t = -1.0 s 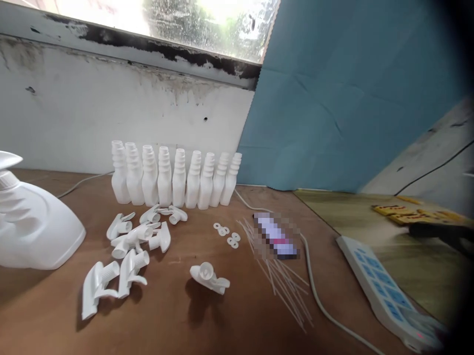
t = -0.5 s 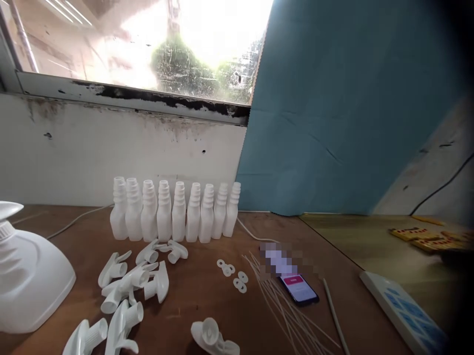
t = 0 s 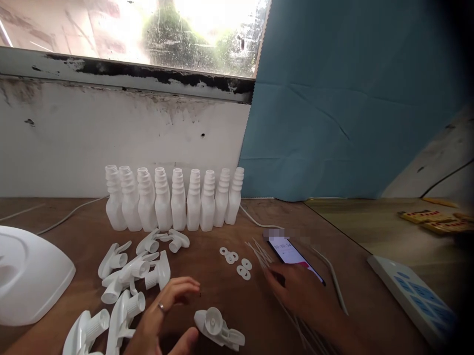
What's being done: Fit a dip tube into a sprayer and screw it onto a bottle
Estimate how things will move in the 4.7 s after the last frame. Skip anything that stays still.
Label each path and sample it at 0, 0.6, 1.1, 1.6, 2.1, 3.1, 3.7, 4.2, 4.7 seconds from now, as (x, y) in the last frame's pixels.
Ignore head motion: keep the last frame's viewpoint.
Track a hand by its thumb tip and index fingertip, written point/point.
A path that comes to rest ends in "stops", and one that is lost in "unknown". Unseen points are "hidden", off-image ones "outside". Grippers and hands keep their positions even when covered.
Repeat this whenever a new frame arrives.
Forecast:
white trigger sprayer head: (218, 328) (212, 304) (210, 297) (210, 297) (210, 297) (206, 296) (241, 269) (266, 248) (291, 239)
thin translucent dip tube: hidden hidden (225, 239) (212, 236) (211, 236) (209, 240) (189, 224) (215, 219) (231, 202)
white plastic bottle: (114, 200) (114, 200) (114, 200) (114, 200) (114, 200) (114, 200) (114, 200) (114, 199) (112, 187)
left hand: (195, 326)/(197, 284) (214, 309)/(215, 295) (215, 304)/(212, 292) (215, 305)/(212, 292) (215, 305)/(212, 291) (216, 303)/(213, 294) (205, 269)/(205, 245) (123, 207)/(108, 196) (102, 199)/(99, 179)
right hand: (268, 268)/(276, 286) (281, 265)/(282, 274) (222, 248)/(225, 247) (213, 252)/(216, 254) (208, 270)/(211, 272) (209, 289)/(215, 292) (245, 272)/(244, 265) (269, 249)/(265, 244) (295, 239)/(286, 234)

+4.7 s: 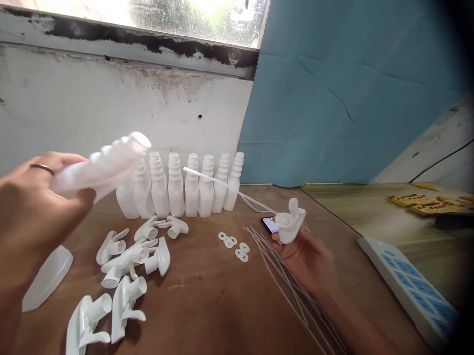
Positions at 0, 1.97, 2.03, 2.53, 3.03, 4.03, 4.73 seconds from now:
white trigger sprayer head: (290, 223) (194, 219) (192, 220) (194, 220) (196, 221) (198, 219) (200, 222)
white plastic bottle: (100, 173) (206, 307) (205, 307) (207, 306) (205, 307) (210, 310) (209, 310)
left hand: (90, 186)/(85, 164) (165, 226)/(165, 227) (167, 220)/(167, 219) (195, 217)/(189, 213) unknown
right hand: (295, 223)/(287, 218) (201, 219)/(191, 223) (199, 222)/(189, 222) (198, 227)/(187, 217) (199, 234)/(182, 232) (206, 227)/(180, 238) (202, 239)/(192, 227)

